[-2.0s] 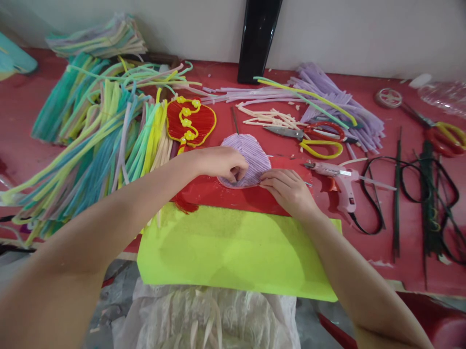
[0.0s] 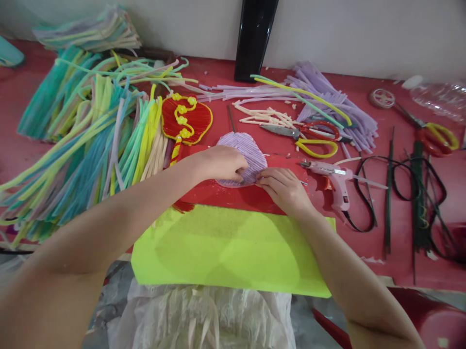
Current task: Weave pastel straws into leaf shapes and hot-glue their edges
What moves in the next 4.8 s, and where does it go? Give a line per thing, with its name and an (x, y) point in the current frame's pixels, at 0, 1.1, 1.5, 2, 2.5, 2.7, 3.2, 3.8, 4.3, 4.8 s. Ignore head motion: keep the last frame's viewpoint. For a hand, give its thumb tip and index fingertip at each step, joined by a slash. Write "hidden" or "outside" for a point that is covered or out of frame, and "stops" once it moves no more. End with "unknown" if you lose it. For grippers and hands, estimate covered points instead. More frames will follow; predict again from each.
left hand: (239, 178)/(234, 178) (243, 177)/(241, 178) (245, 179)/(243, 179) (248, 181)/(241, 179) (248, 181)/(241, 179) (247, 182)/(243, 179) (248, 180)/(251, 181) stops

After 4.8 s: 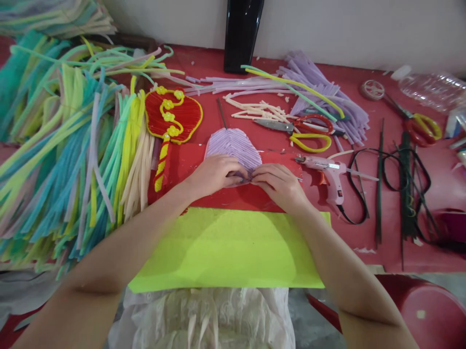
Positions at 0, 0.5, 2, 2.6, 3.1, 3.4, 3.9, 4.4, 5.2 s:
left hand: (241, 180)/(246, 179) (242, 179)/(246, 179) (240, 182)/(246, 180) (235, 177)/(246, 179) (228, 188)/(231, 181) (230, 189)/(232, 184) (232, 188)/(234, 184) (231, 186)/(234, 184) (225, 189)/(230, 185)

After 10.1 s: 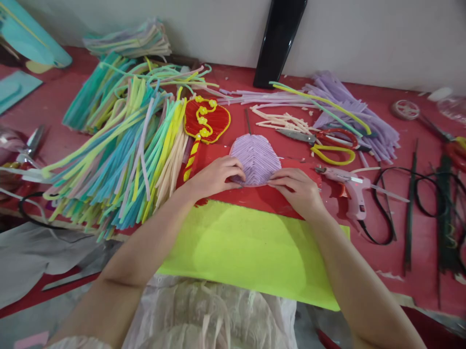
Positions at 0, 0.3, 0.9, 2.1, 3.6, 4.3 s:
left hand: (242, 186)/(244, 182) (241, 186)/(244, 184) (241, 178)/(243, 178) (247, 178)/(244, 178) (251, 181)/(248, 175) (259, 179)/(262, 179)

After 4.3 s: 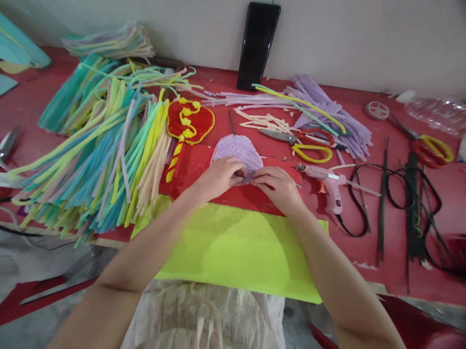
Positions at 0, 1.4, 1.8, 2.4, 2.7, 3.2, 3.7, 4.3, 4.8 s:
lavender woven pipe-cleaner leaf: (237, 157) (238, 161) (238, 161) (228, 167) (230, 165) (236, 170) (238, 169) stops
pink hot glue gun: (328, 182) (328, 182) (328, 182) (328, 182) (328, 182) (328, 182) (332, 180) (334, 179) (347, 176)
left hand: (241, 178)/(244, 178) (215, 153)/(221, 145) (225, 153)/(224, 139) (219, 156)/(231, 143) (219, 155)/(232, 141) (227, 150)/(239, 142) (222, 161)/(229, 146) (223, 158)/(230, 146) (225, 156)/(228, 146)
right hand: (255, 182)/(251, 186) (272, 176)/(263, 169) (273, 177)/(264, 171) (287, 172)/(278, 168) (291, 171)/(282, 166) (293, 170)/(284, 165) (336, 179)/(343, 178) (334, 187)/(335, 190) (343, 187)/(348, 187)

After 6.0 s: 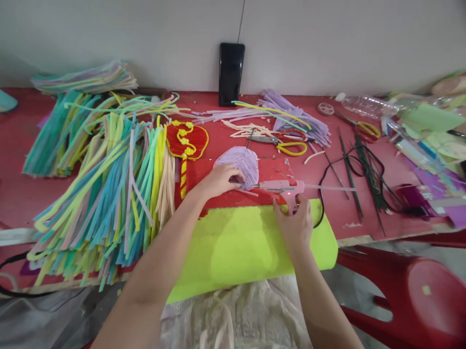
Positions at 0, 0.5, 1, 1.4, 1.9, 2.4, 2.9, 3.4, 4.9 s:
pink hot glue gun: (285, 189) (281, 194) (282, 194) (294, 194) (294, 195) (279, 195) (278, 194) (278, 195) (275, 208)
left hand: (240, 185)/(245, 184) (239, 187)/(244, 183) (242, 189)/(244, 184) (258, 195)/(245, 182) (253, 195)/(245, 183) (253, 197)/(245, 182) (253, 196)/(244, 182) (252, 196)/(244, 182) (248, 195)/(242, 181)
right hand: (275, 200)/(292, 195) (272, 206)/(287, 200) (274, 206)/(290, 201) (284, 206)/(301, 202) (283, 206)/(301, 202) (272, 208)/(285, 202) (271, 208)/(284, 202) (272, 209)/(284, 205) (275, 204)/(271, 205)

